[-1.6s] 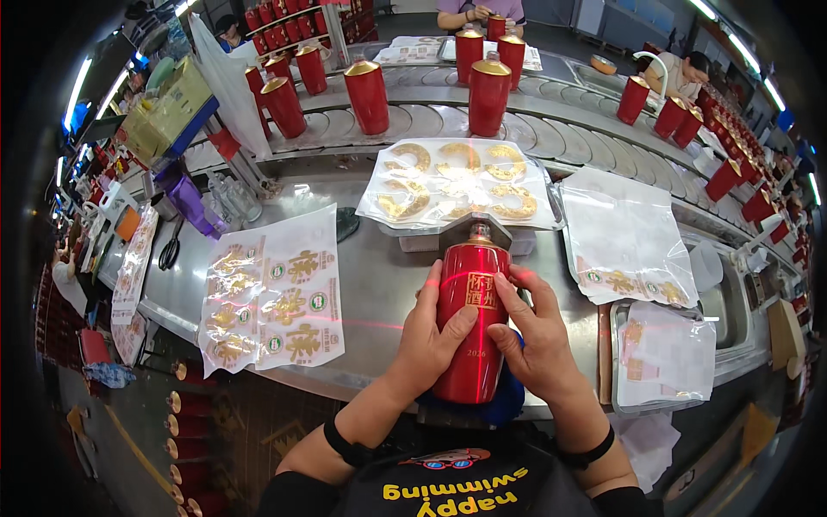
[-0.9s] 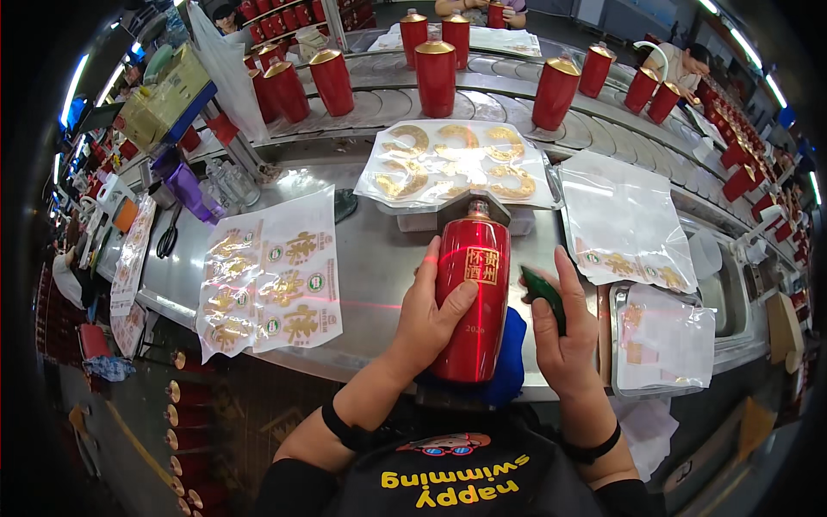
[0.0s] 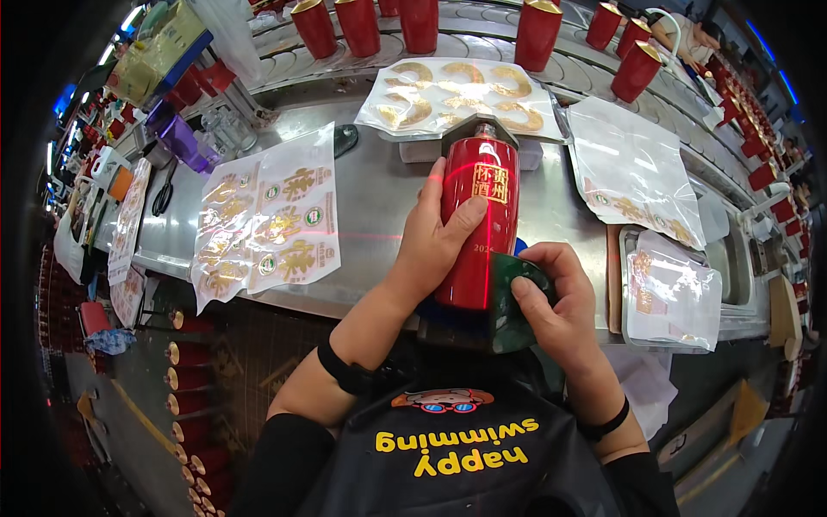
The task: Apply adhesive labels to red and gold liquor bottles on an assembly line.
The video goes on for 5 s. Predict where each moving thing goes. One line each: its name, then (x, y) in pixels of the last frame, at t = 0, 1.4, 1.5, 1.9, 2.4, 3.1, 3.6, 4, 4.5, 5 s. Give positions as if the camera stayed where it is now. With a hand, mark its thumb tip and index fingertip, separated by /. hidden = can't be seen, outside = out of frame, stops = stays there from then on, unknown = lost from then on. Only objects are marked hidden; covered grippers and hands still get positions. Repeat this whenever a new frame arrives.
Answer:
green plastic scraper: (518, 302) (508, 305) (508, 304) (543, 282) (530, 152) hidden hidden hidden hidden hidden
left hand: (477, 199)/(449, 166) (478, 196)/(450, 164) (478, 196)/(451, 165) (477, 201)/(446, 166) (480, 206)/(445, 166) (483, 205)/(446, 165) (472, 176)/(464, 159) (475, 181)/(466, 156) stops
right hand: (517, 281)/(525, 256) (512, 278)/(515, 258) (511, 278)/(515, 258) (543, 257)/(539, 230) (530, 153)/(524, 120) (537, 231)/(507, 179) (531, 232)/(501, 181) (531, 237)/(503, 181) (512, 225)/(522, 174) (497, 233)/(510, 175)

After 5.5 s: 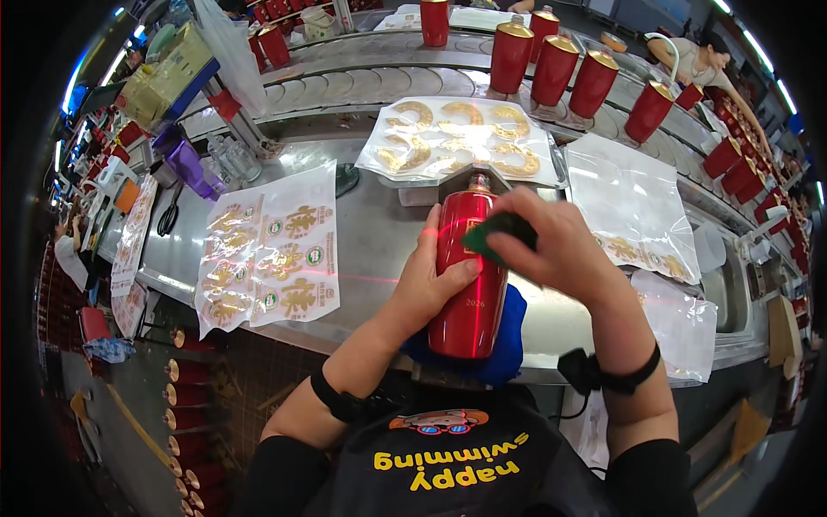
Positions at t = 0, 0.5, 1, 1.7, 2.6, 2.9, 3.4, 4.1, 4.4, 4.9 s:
red and gold liquor bottle: (469, 274) (470, 272) (471, 273) (470, 276) (470, 273) (471, 272) (469, 276) (363, 269) (366, 280) (365, 279)
green plastic scraper: (498, 235) (486, 277) (516, 228) (552, 263) (491, 228) (549, 234) (528, 300) (440, 336) (425, 336) (409, 380)
left hand: (475, 265)/(441, 209) (466, 358)/(432, 268) (468, 358)/(436, 274) (482, 295)/(499, 227) (460, 354)/(446, 281) (455, 314)/(432, 239) (479, 221)/(491, 224) (380, 321)/(330, 220) (386, 329)/(331, 240) (384, 333)/(331, 239)
right hand: (504, 221)/(510, 200) (492, 274)/(493, 253) (500, 256)/(508, 238) (551, 256)/(554, 251) (474, 222)/(480, 212) (548, 216)/(551, 214) (536, 274)/(524, 274) (447, 344)/(439, 323) (429, 341)/(424, 320) (431, 359)/(406, 341)

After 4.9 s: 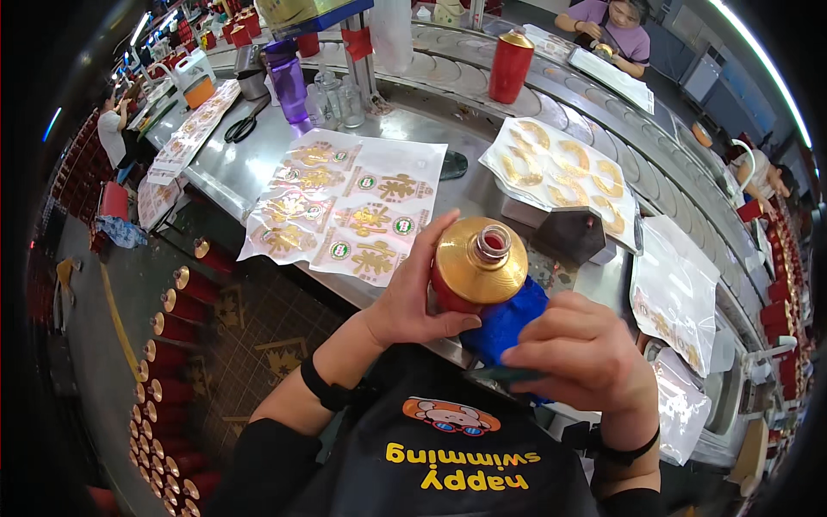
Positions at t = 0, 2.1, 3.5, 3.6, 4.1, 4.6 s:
red and gold liquor bottle: hidden (180, 379) (464, 258) (475, 244) stops
curved gold decal: (607, 216) hidden hidden hidden (621, 222) (670, 246)
left hand: (475, 325)/(453, 219) (164, 372)/(163, 377) (471, 281)/(454, 188) (479, 269)/(465, 195) (454, 284)/(449, 205) (475, 305)/(437, 189)
right hand: (529, 362)/(524, 339) (720, 138)/(727, 138) (502, 217)/(523, 210) (600, 203)/(596, 192) (631, 224)/(647, 237) (681, 253)/(681, 267)

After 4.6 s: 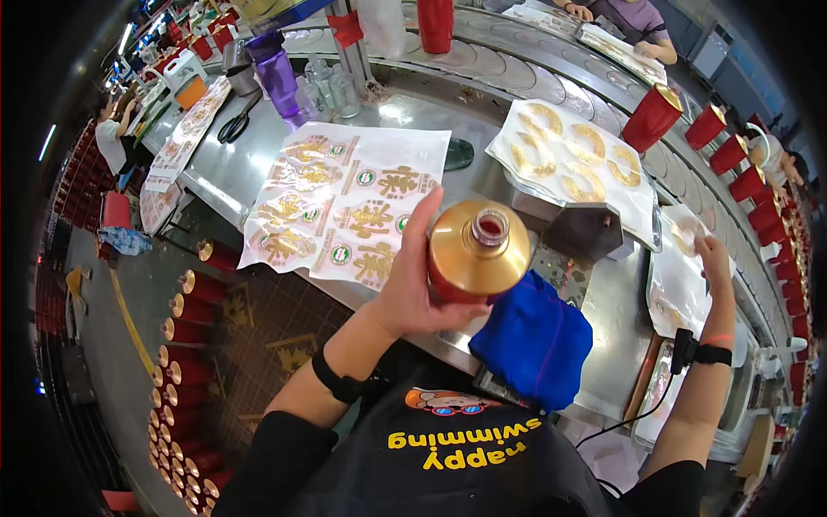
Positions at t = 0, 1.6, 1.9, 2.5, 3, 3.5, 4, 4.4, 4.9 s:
red and gold liquor bottle: (476, 256) (493, 265) (494, 282) (490, 286) stops
curved gold decal: (686, 235) (624, 226) (565, 191) (519, 259) (516, 256) stops
left hand: (482, 315)/(437, 190) (496, 302)/(441, 206) (513, 316)/(471, 236) (470, 272)/(472, 228) (471, 283)/(477, 225) (472, 276)/(480, 220) (481, 289)/(478, 223) (467, 278)/(477, 220) (469, 277)/(476, 223)
right hand: (696, 243)/(696, 257) (643, 240)/(639, 246) (596, 231)/(578, 233) (528, 284)/(530, 282) (523, 285)/(528, 254) (521, 294)/(531, 256) (518, 295)/(529, 254) (524, 285)/(529, 256) (524, 286)/(529, 255)

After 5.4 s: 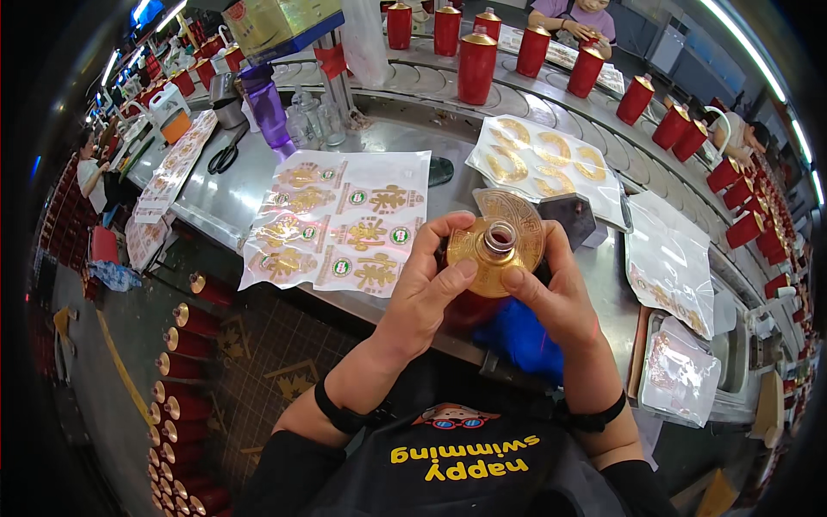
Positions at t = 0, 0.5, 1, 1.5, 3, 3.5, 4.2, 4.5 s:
left hand: (473, 265)/(470, 218) (467, 239)/(474, 218) (472, 298)/(462, 241) (516, 302)/(476, 237) (480, 266)/(461, 202) (471, 248)/(465, 200) (467, 228)/(472, 202) (477, 290)/(470, 251)
right hand: (508, 274)/(516, 239) (511, 271)/(518, 237) (513, 269)/(521, 238) (518, 250)/(520, 238) (520, 265)/(524, 234) stops

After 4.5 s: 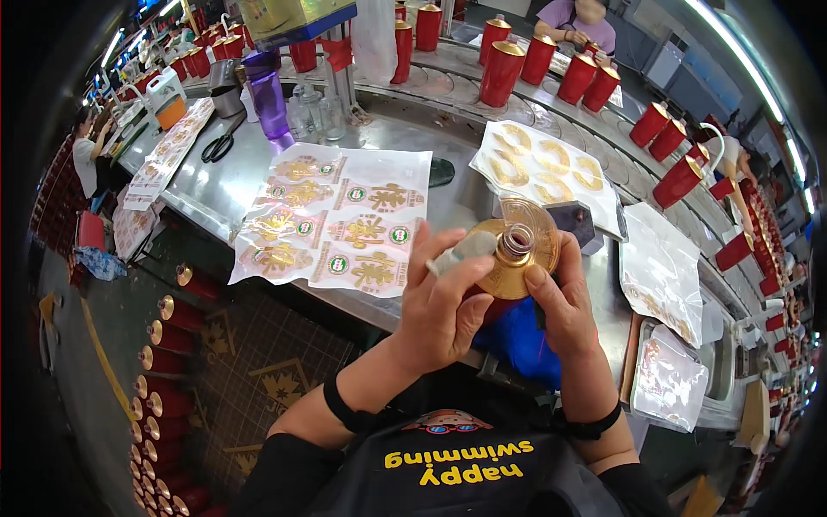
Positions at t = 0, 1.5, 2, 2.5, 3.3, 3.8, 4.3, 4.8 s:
red and gold liquor bottle: (501, 269) (499, 264) (495, 264) (498, 265) (497, 264) (496, 262) (496, 260) (480, 269)
curved gold decal: (519, 243) (521, 243) (517, 242) (518, 245) (514, 244) (513, 244) (508, 243) (484, 261)
left hand: (487, 293)/(483, 254) (503, 316)/(511, 299) (506, 320)/(515, 308) (510, 296)/(474, 241) (492, 276)/(464, 203) (503, 272)/(468, 201) (498, 269)/(464, 218) (451, 224)/(451, 194)
right hand: (529, 268)/(531, 241) (522, 260)/(525, 250) (530, 251)/(523, 235) (528, 260)/(525, 242) (528, 253)/(523, 239) (526, 255)/(526, 245) (526, 254)/(533, 250) (527, 281)/(526, 237)

